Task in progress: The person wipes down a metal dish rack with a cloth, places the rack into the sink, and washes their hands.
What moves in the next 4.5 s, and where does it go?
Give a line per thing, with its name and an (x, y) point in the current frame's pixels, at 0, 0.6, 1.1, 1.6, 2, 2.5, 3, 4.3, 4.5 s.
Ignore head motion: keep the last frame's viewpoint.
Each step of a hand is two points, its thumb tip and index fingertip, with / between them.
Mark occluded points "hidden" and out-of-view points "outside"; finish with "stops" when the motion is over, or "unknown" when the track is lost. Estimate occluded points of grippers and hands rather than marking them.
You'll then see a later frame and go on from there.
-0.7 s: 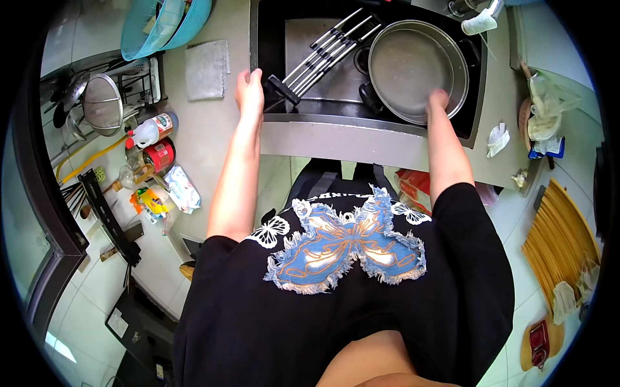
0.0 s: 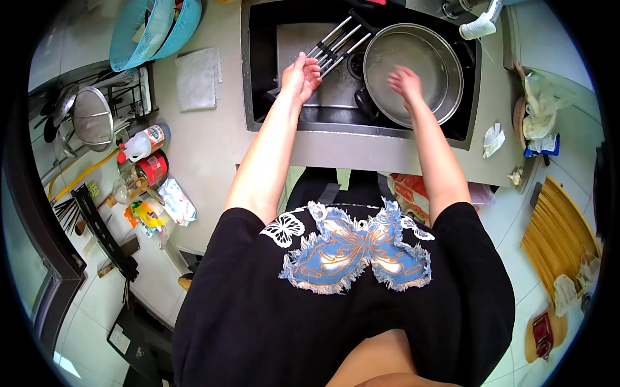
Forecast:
black dish rack with metal rods: (327, 55) (327, 55) (327, 55) (327, 55) (327, 55) (327, 55) (327, 55) (341, 48) (344, 54)
left hand: (301, 55)/(315, 61) (321, 39)/(332, 35) (294, 51)/(331, 38) (344, 67)/(351, 43) (347, 81)/(348, 61) (337, 48)/(355, 53) (325, 55)/(338, 56) (319, 92)/(306, 64) (320, 97)/(310, 72)
right hand: (396, 69)/(393, 66) (337, 61)/(315, 67) (349, 58)/(343, 42) (384, 67)/(369, 72) (387, 67)/(387, 55) (383, 47)/(381, 51) (345, 38)/(339, 28) (409, 73)/(397, 70) (393, 41)/(369, 48)

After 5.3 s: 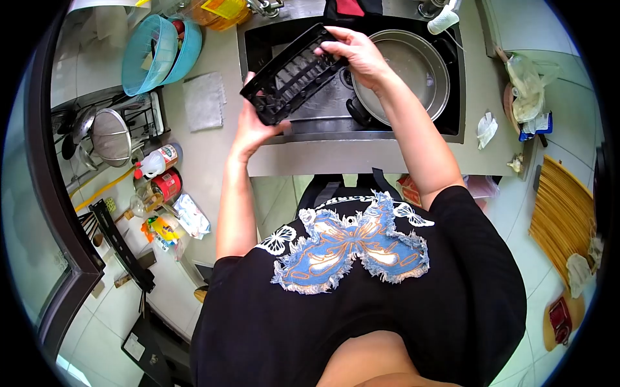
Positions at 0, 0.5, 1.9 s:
black dish rack with metal rods: (295, 74) (281, 80) (288, 89)
left hand: (290, 122)/(258, 78) (276, 125)/(231, 73) (265, 97)/(239, 98)
right hand: (323, 43)/(316, 30) (281, 64)/(276, 43) (401, 76)/(404, 73)

